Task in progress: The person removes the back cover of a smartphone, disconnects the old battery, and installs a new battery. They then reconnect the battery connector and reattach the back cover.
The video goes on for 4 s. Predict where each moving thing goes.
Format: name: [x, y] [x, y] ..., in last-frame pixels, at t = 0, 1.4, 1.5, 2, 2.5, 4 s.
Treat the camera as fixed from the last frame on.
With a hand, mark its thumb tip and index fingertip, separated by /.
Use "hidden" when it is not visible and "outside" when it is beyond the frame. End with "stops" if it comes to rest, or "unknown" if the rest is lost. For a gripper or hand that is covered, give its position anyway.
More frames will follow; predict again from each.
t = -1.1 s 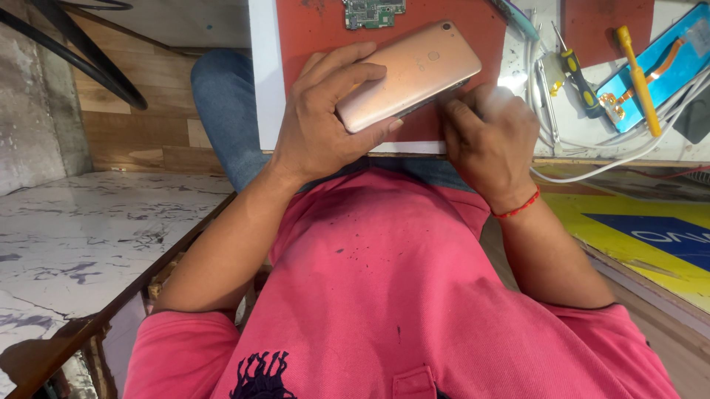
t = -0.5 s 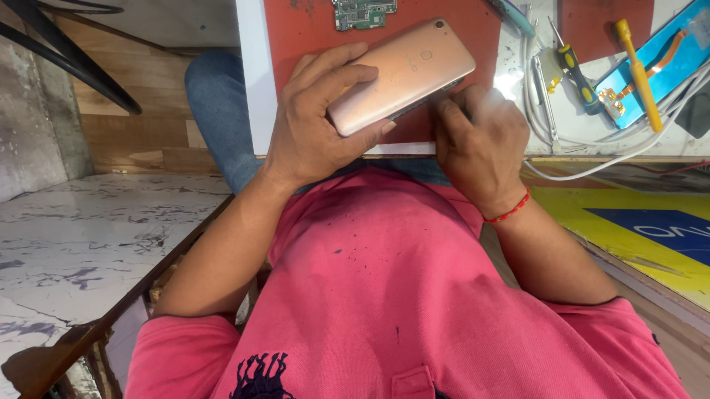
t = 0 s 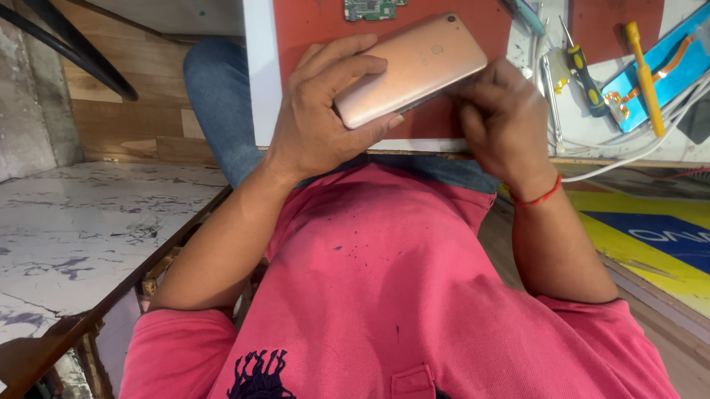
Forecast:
rose gold Vivo smartphone: [410, 70] [408, 69] [410, 70] [410, 71] [408, 74] [419, 122]
left hand: [391, 121]/[380, 64] [391, 132]/[385, 83] [390, 135]/[382, 88] [372, 136]/[365, 114] [380, 144]/[374, 89] [374, 112]/[437, 124]
right hand: [466, 103]/[456, 94] [465, 93]/[467, 73] [467, 90]/[469, 72] [473, 90]/[473, 80] [464, 99]/[473, 74] [434, 127]/[468, 45]

